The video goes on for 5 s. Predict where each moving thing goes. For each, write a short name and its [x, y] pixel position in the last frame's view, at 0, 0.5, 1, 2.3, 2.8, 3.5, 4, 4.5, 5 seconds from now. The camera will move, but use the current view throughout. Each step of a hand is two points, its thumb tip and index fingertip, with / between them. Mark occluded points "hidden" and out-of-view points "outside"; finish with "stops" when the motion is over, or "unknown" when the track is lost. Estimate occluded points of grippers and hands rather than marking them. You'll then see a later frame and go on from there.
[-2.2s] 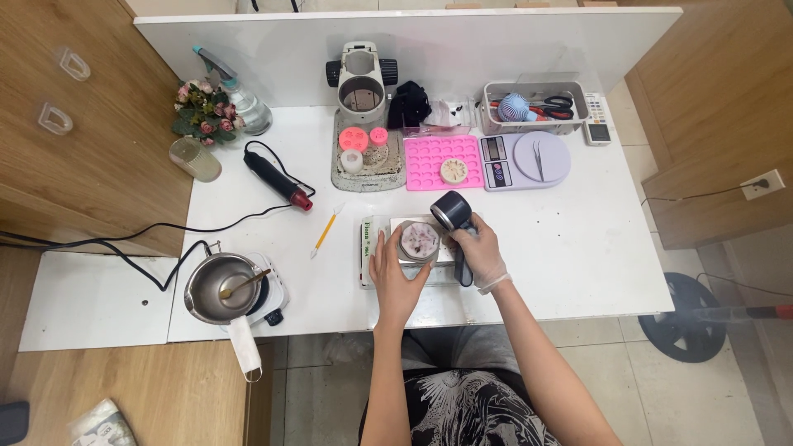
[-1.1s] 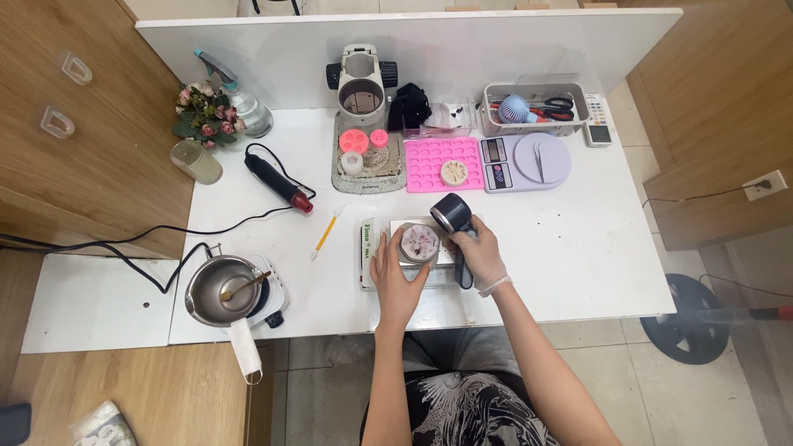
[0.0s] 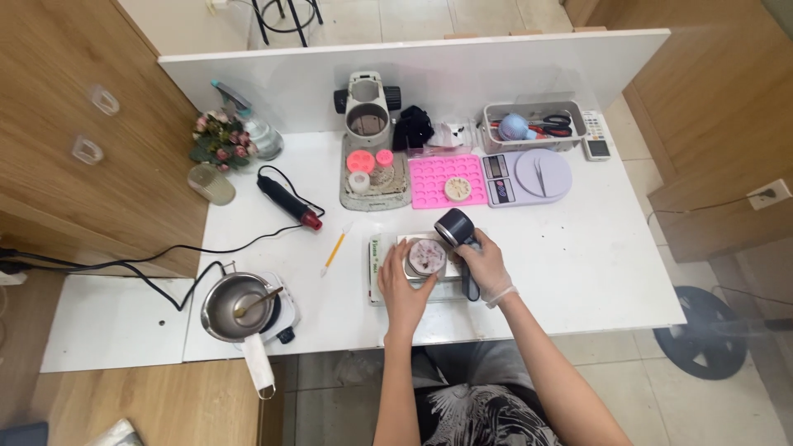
left hand: [435, 275]/[401, 240] [437, 277]/[406, 242] [439, 277]/[406, 241] [440, 277]/[412, 232] [447, 275]/[409, 232] [447, 269]/[402, 237] [439, 275]/[403, 231] [436, 280]/[412, 229] [435, 279]/[411, 225]

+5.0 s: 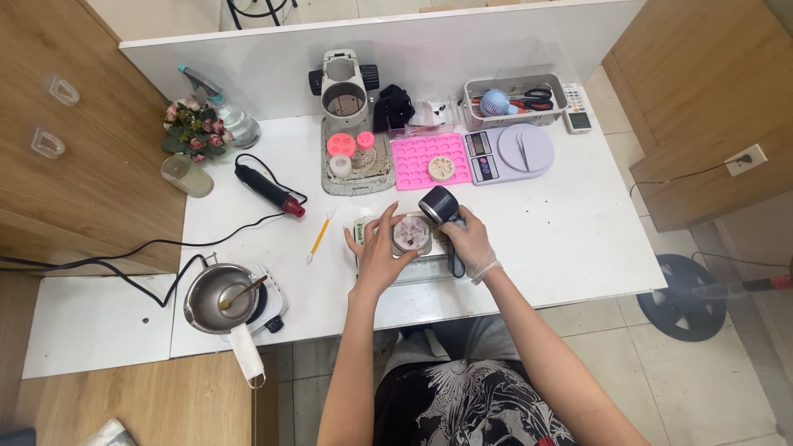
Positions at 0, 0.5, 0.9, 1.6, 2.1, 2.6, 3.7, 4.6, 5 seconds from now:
left hand: [421, 258]/[393, 205] [422, 259]/[394, 206] [429, 249]/[397, 201] [427, 258]/[391, 233] [428, 252]/[392, 227] [429, 252]/[400, 222] [430, 249]/[409, 214] stops

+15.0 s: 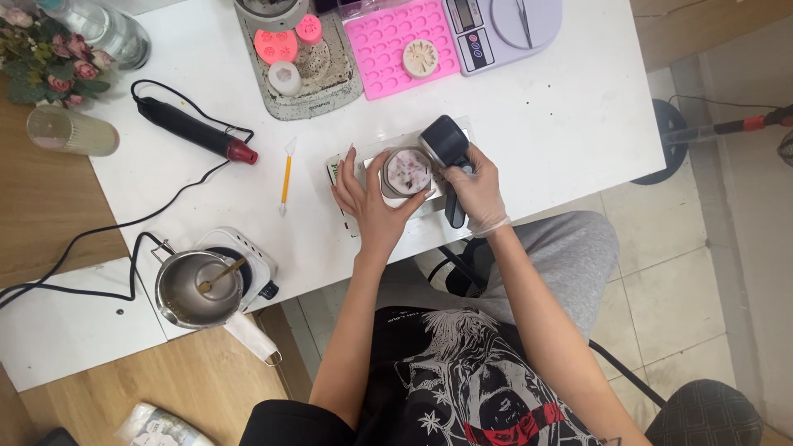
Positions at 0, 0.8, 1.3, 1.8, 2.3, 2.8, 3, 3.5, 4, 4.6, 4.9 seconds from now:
round mold of white wax with pink petals: [408, 171] [408, 171] [414, 169] [411, 176] [415, 177] [374, 184] [378, 197] [398, 219] [400, 205] [412, 178] [414, 169]
left hand: [429, 195]/[386, 156] [427, 193]/[390, 155] [425, 197]/[388, 160] [433, 199]/[391, 159] [428, 196]/[405, 150] [343, 180]/[374, 153] [337, 194]/[379, 166] [356, 214]/[403, 183] [365, 199]/[408, 188] [425, 201]/[404, 151] [427, 191]/[406, 140]

